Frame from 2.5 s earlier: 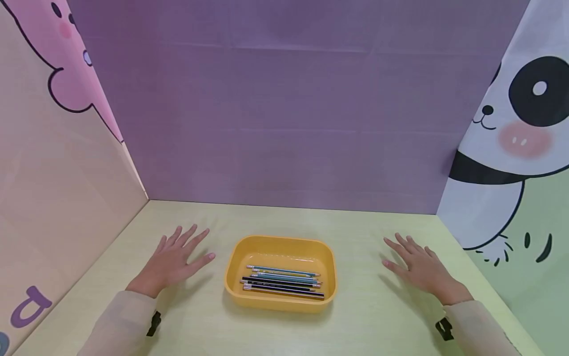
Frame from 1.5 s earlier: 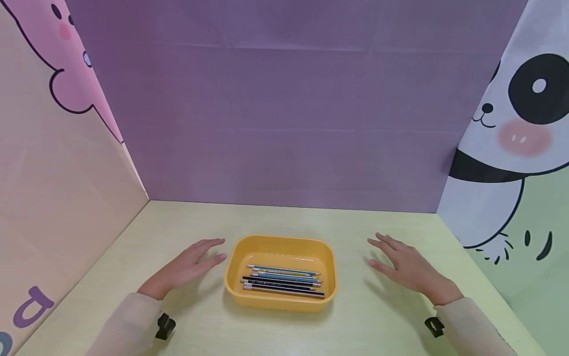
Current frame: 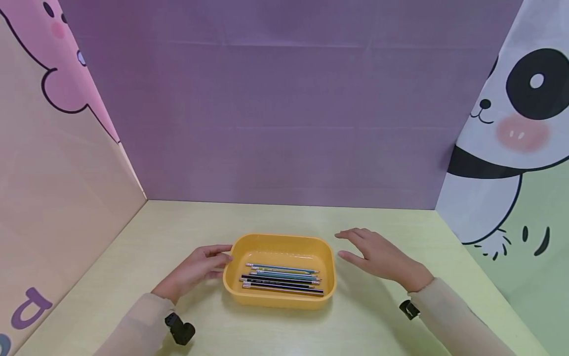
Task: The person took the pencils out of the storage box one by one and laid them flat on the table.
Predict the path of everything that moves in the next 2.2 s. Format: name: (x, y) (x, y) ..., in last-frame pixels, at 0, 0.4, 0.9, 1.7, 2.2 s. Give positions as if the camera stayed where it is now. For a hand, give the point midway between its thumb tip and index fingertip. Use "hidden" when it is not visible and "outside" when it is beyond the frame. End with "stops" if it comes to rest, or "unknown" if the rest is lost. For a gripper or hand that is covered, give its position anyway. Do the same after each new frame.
right hand: (330, 244) (321, 243) (310, 244) (289, 243) (277, 242)

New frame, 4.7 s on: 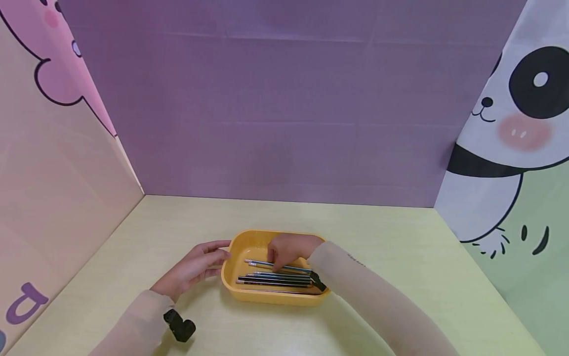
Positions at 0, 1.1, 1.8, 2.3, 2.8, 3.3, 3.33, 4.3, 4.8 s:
teal pencil: (281, 266) (285, 259) (292, 247) (315, 240) (338, 240) (355, 251) (356, 252) (366, 267) (364, 271)
right hand: (263, 265) (265, 257) (273, 244) (296, 236) (319, 236) (335, 243) (336, 243) (349, 256) (351, 257)

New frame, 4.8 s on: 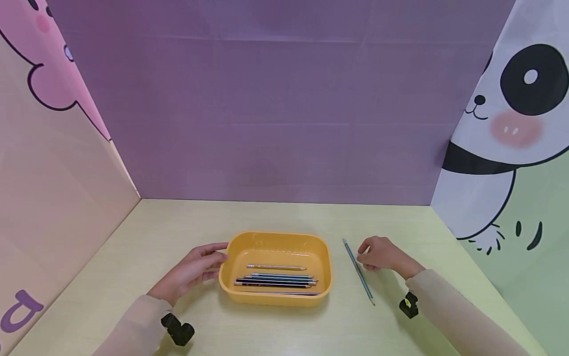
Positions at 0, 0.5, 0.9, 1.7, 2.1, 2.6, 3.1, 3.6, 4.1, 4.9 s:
right hand: (349, 256) (345, 249) (339, 240) (317, 231) (303, 231) (284, 235) (270, 242) (261, 252) (258, 263) (258, 265)

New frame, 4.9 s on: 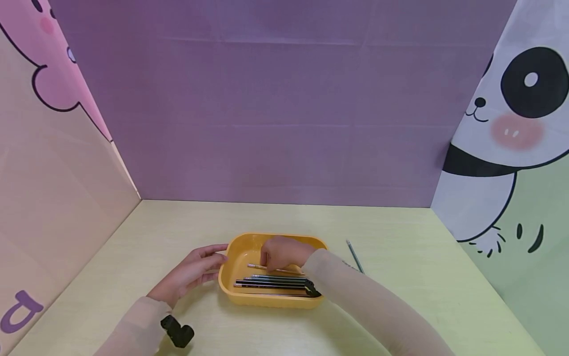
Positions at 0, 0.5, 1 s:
yellow pencil: (276, 270) (277, 265) (275, 253)
right hand: (258, 267) (259, 260) (259, 250)

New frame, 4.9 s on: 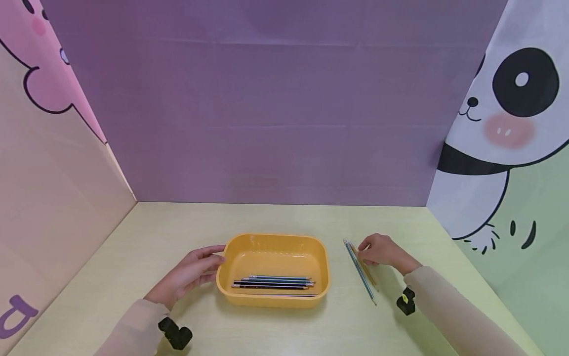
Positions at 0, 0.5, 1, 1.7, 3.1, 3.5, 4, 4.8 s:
right hand: (348, 253) (343, 247) (334, 238) (315, 234) (266, 246) (259, 255) (255, 270) (255, 278)

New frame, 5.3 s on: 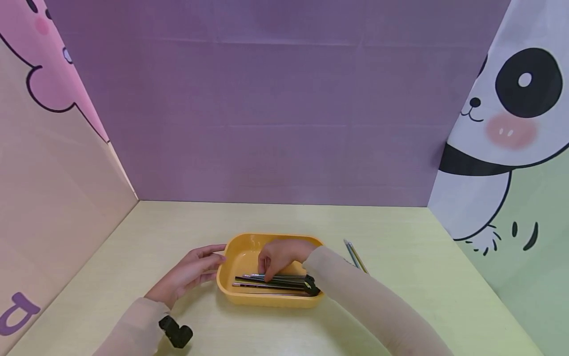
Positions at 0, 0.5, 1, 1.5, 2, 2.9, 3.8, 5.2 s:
blue pencil: (282, 276) (282, 273) (281, 269) (284, 264) (290, 257) (326, 249) (362, 255) (370, 268)
right hand: (257, 275) (254, 271) (255, 267) (257, 260) (265, 253) (300, 242) (335, 243) (351, 249)

